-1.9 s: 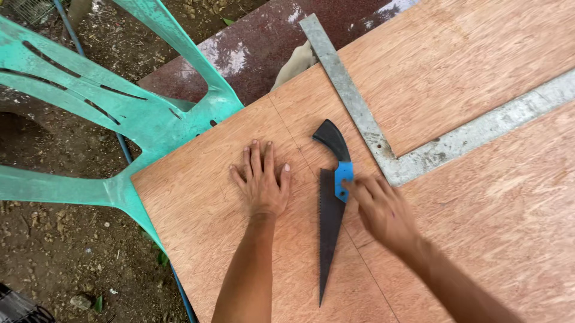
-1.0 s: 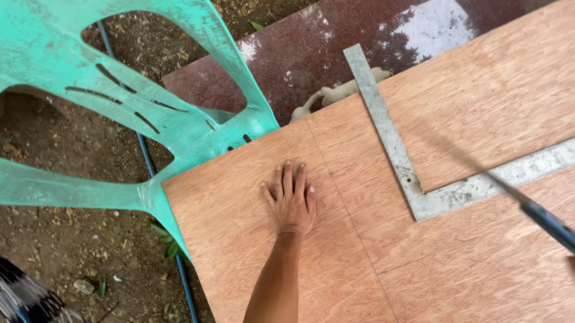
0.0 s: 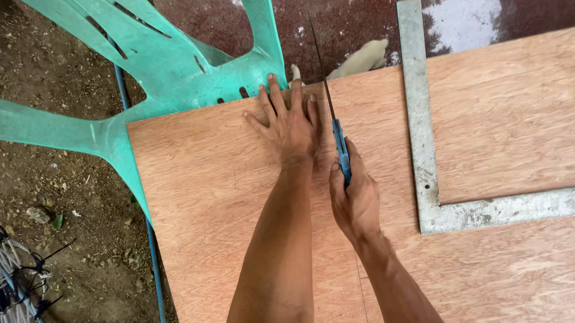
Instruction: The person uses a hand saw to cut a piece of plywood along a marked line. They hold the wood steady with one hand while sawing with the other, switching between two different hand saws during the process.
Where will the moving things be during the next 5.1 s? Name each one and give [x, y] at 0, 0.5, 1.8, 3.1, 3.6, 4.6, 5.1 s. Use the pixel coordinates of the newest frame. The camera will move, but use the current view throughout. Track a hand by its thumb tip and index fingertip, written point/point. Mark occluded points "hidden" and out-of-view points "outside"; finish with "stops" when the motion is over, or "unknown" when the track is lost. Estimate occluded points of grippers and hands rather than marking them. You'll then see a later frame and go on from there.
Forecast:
hand saw with blue and black handle: [334, 118] [341, 115] [335, 81] [332, 72] [331, 66] [355, 150] [344, 112]
left hand: [310, 98]/[296, 77] [316, 94]/[301, 73] [316, 94]/[303, 74] [318, 92]/[302, 74] [315, 94]/[302, 76] [291, 104]/[266, 75] [294, 105]/[268, 77]
right hand: [338, 163]/[349, 137] [345, 162]/[356, 139] [338, 126]/[351, 107] [336, 117]/[344, 97] [331, 106]/[343, 85] [359, 207]/[372, 179] [349, 168]/[365, 146]

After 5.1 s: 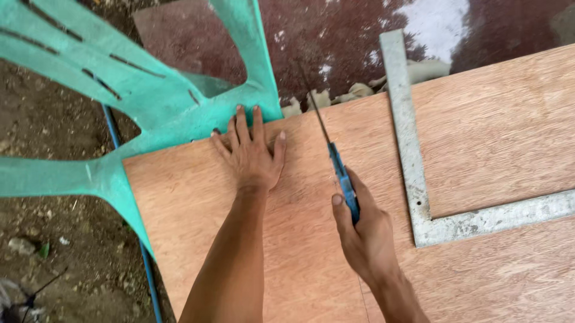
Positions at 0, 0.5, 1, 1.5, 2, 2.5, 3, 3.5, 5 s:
hand saw with blue and black handle: [331, 144] [336, 155] [344, 172] [348, 184] [352, 182] [338, 153] [327, 124] [322, 109] [323, 118]
right hand: [338, 198]/[351, 174] [341, 205]/[359, 183] [349, 216]/[366, 193] [356, 237]/[368, 209] [366, 237]/[376, 213] [342, 193]/[356, 170] [332, 166]/[337, 153] [327, 156]/[334, 142] [325, 159]/[334, 137]

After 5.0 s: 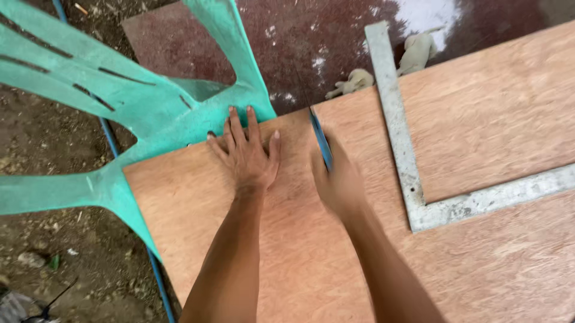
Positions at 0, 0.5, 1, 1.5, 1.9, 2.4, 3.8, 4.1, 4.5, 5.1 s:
hand saw with blue and black handle: [313, 113] [347, 189] [347, 195] [339, 174] [309, 98] [313, 103] [310, 97] [348, 191] [317, 112] [307, 94]
right hand: [316, 152]/[325, 131] [360, 248]/[372, 224] [357, 251]/[369, 226] [346, 227]/[357, 197] [310, 134]/[318, 119] [307, 134]/[320, 116] [311, 106]/[311, 101] [348, 189]/[351, 170] [320, 134]/[322, 118] [308, 112]/[310, 107]

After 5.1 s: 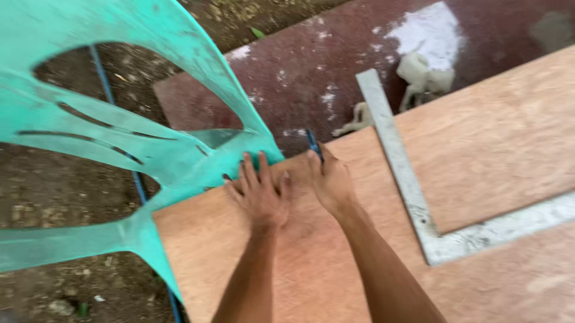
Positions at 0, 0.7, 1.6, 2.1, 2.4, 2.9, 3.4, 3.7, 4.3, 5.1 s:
hand saw with blue and black handle: [310, 135] [362, 230] [318, 147] [323, 158] [355, 224] [317, 145] [361, 230] [325, 157] [321, 152] [363, 230]
right hand: [311, 151]/[313, 146] [376, 263]/[380, 252] [321, 161]/[327, 156] [327, 182]/[331, 171] [370, 266]/[372, 247] [312, 169]/[328, 144] [379, 275]/[381, 256] [334, 181]/[335, 172] [331, 177]/[333, 167] [377, 267]/[382, 245]

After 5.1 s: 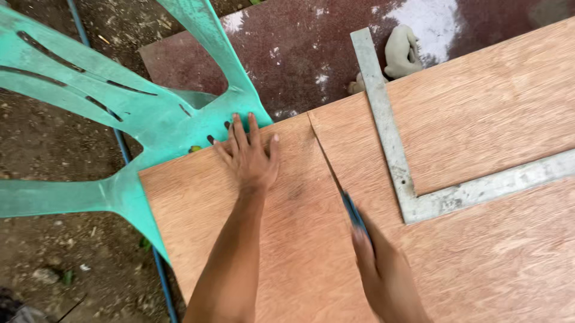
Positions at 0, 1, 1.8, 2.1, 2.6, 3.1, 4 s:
hand saw with blue and black handle: [344, 194] [332, 165] [314, 125] [325, 156] [340, 189] [381, 215] [406, 287]
left hand: [277, 136]/[250, 111] [278, 136]/[252, 113] [278, 137]/[251, 113] [278, 135]/[252, 112] [279, 136]/[252, 112] [279, 133]/[255, 108] [320, 123]/[303, 122]
right hand: [356, 227]/[362, 209] [340, 209]/[350, 182] [321, 161]/[328, 142] [332, 198]/[342, 171] [344, 229]/[355, 197] [384, 266]/[396, 239] [378, 310]/[411, 302]

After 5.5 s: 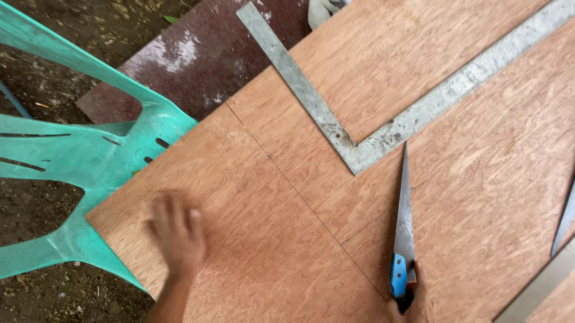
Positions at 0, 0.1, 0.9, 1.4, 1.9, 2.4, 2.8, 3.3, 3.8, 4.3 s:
hand saw with blue and black handle: [402, 247] [403, 248] [400, 252] [404, 252] [406, 245] [294, 192] [260, 144] [270, 158] [231, 120] [227, 110]
left hand: [201, 208]/[177, 187] [189, 205]/[161, 186] [192, 210]/[164, 192] [194, 210]/[167, 191] [197, 204]/[169, 183] [194, 184]/[158, 173] [206, 165]/[182, 153] [221, 154]/[189, 139] [225, 158]/[191, 144] [227, 156]/[194, 142]
right hand: [394, 294]/[422, 259] [392, 297]/[421, 263] [386, 305]/[418, 268] [389, 302]/[420, 269] [393, 300]/[414, 266] [304, 244]/[311, 207] [278, 179]/[281, 151] [287, 193]/[293, 166] [236, 143]/[240, 119] [236, 133]/[241, 109]

